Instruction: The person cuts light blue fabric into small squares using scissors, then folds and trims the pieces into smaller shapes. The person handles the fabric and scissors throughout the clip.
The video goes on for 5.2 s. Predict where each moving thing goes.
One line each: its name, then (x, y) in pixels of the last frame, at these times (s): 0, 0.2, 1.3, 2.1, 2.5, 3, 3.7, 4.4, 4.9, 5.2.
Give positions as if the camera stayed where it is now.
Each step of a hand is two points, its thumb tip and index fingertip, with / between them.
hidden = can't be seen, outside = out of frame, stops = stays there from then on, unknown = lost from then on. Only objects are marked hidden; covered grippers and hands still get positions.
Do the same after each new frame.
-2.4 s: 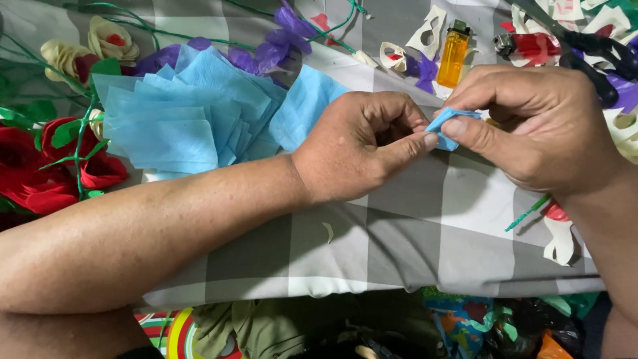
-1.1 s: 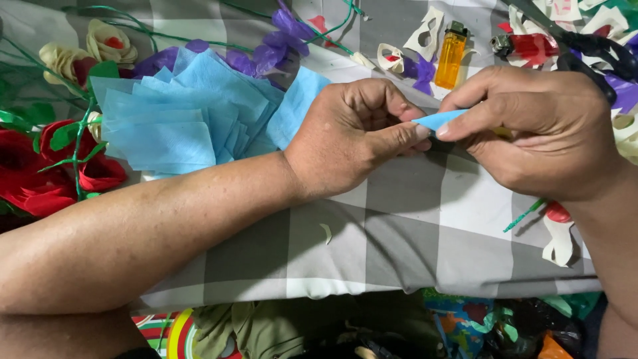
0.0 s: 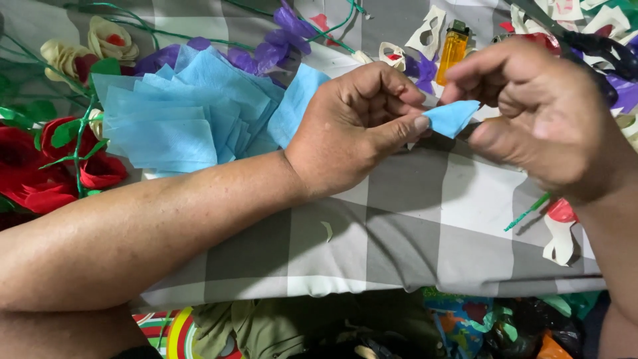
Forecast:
folded light blue fabric piece: (452, 118) (454, 112) (442, 118) (423, 90) (424, 91) (419, 81) (414, 74) (449, 208) (453, 236) (454, 240)
yellow-handled scissors: (501, 127) (501, 127) (501, 127) (501, 127) (501, 127) (495, 126) (502, 122) (514, 118) (513, 129) (513, 142)
orange-yellow lighter: (453, 55) (453, 55) (453, 55) (453, 55) (453, 55) (453, 55) (453, 55) (453, 55) (451, 59) (493, 60)
left hand: (427, 124)/(415, 107) (428, 125)/(416, 112) (435, 141)/(420, 149) (418, 110)/(402, 116) (417, 111)/(400, 116) (416, 103)/(402, 113) (411, 98)/(395, 110) (430, 206)/(428, 204) (423, 239)/(422, 234) (421, 240)/(414, 236)
right hand: (475, 133)/(449, 80) (442, 133)/(441, 114) (439, 132)/(460, 139) (573, 55)/(576, 49) (561, 81)/(560, 66) (522, 136)/(501, 112) (526, 135)/(511, 122) (531, 135)/(529, 117) (448, 95)/(435, 56) (468, 79)/(482, 49)

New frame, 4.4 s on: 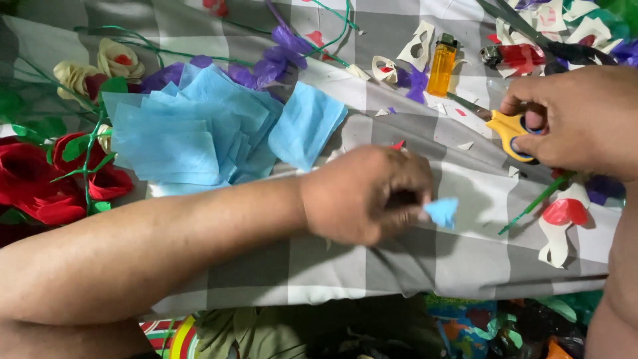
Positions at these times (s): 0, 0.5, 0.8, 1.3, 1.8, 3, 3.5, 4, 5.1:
folded light blue fabric piece: (442, 211) (447, 239) (448, 242) (442, 250) (443, 249) (443, 251) (441, 241) (441, 223) (442, 177)
yellow-handled scissors: (501, 124) (497, 135) (493, 146) (493, 146) (493, 146) (493, 146) (493, 146) (493, 146) (567, 102)
orange-yellow lighter: (442, 67) (439, 70) (477, 70) hidden hidden (467, 65) stops
large black scissors: (550, 49) (550, 49) (550, 49) (550, 49) hidden outside hidden hidden hidden
small purple scrap: (414, 82) (414, 82) (414, 82) (419, 85) (437, 83) hidden hidden hidden hidden
curled white and red scrap: (385, 69) (385, 69) (385, 69) (400, 73) hidden hidden hidden hidden hidden
left hand: (424, 210)/(422, 208) (419, 243)/(417, 237) (417, 244)/(411, 239) (410, 248)/(402, 242) (410, 245)/(407, 243) (411, 249)/(407, 244) (408, 239)/(407, 239) (416, 231)/(409, 225) (435, 192)/(420, 198)
right hand: (523, 139)/(519, 123) (439, 104)/(425, 68) (458, 88)/(469, 60) (402, 86)/(387, 71) (467, 82)/(410, 35) (489, 4)/outside unknown

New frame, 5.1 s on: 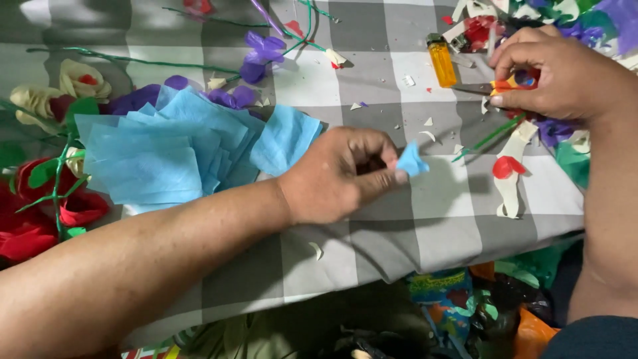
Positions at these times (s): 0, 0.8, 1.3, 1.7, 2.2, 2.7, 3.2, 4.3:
folded light blue fabric piece: (411, 162) (363, 85) (353, 73) (357, 73) (385, 95) (393, 109) (365, 85) (351, 78)
yellow-handled scissors: (501, 88) (402, 98) (429, 106) (428, 110) (445, 96) (449, 112) (428, 91) (399, 128)
left hand: (406, 175)/(394, 182) (365, 103)/(355, 116) (358, 93)/(351, 100) (362, 93)/(354, 109) (383, 113)/(379, 115) (393, 129)/(381, 133) (366, 97)/(354, 108) (352, 89)/(346, 103)
right hand: (498, 101)/(500, 85) (415, 111)/(402, 91) (406, 104)/(408, 92) (406, 109)/(424, 134) (397, 122)/(405, 98) (400, 119)/(409, 121) (411, 118)/(401, 93) (408, 172)/(404, 136)

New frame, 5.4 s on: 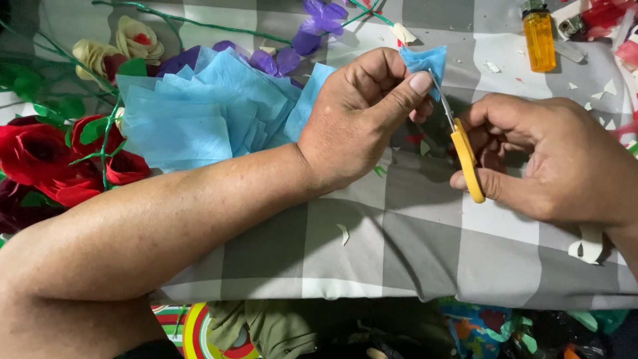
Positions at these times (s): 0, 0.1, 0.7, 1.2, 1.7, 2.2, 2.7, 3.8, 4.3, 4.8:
folded light blue fabric piece: (426, 63) (427, 62) (423, 59) (420, 57) (416, 57) (418, 61) (419, 62) (432, 75) stops
yellow-handled scissors: (461, 140) (461, 138) (456, 138) (456, 136) (449, 140) (446, 140) (444, 138) (449, 140) stops
left hand: (426, 81)/(410, 95) (426, 79)/(413, 93) (424, 75)/(414, 92) (421, 74)/(417, 94) (420, 73)/(424, 91) (422, 77)/(422, 96) (422, 78)/(423, 97) (435, 89)/(431, 105) (434, 92)/(431, 106) (434, 91)/(427, 108)
right hand: (456, 190)/(457, 151) (456, 188)/(458, 151) (452, 184)/(462, 151) (450, 177)/(460, 142) (441, 179)/(461, 142) (434, 180)/(459, 139) (448, 175)/(456, 138) (429, 186)/(449, 134) (432, 178)/(446, 141) (428, 188)/(449, 142)

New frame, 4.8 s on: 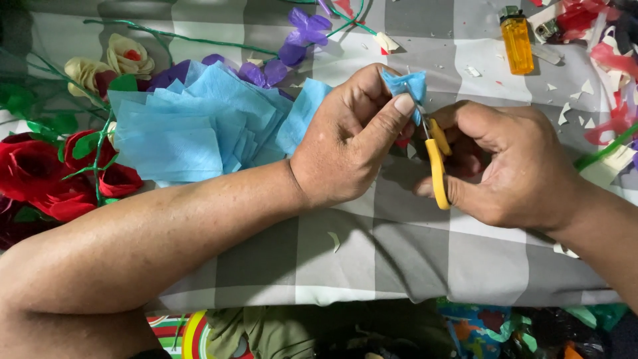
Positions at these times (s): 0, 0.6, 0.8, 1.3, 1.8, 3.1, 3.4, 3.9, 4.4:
folded light blue fabric piece: (407, 86) (408, 89) (416, 94) (414, 98) (421, 82) (424, 101) (424, 102) (426, 106) (428, 111)
yellow-handled scissors: (435, 144) (444, 145) (444, 147) (447, 148) (441, 134) (448, 147) (451, 147) (461, 149) (462, 147)
left hand: (408, 99)/(405, 115) (411, 100)/(402, 117) (417, 105)/(398, 122) (414, 107)/(399, 124) (410, 91)/(405, 104) (415, 107)/(404, 123) (414, 109)/(403, 121) (415, 114)/(401, 125) (417, 120)/(392, 132)
right hand: (413, 191)/(431, 146) (435, 184)/(442, 158) (434, 197)/(443, 159) (435, 197)/(472, 166) (426, 178)/(420, 134) (439, 200)/(441, 162) (442, 202)/(440, 162) (458, 201)/(475, 174) (464, 202)/(462, 167)

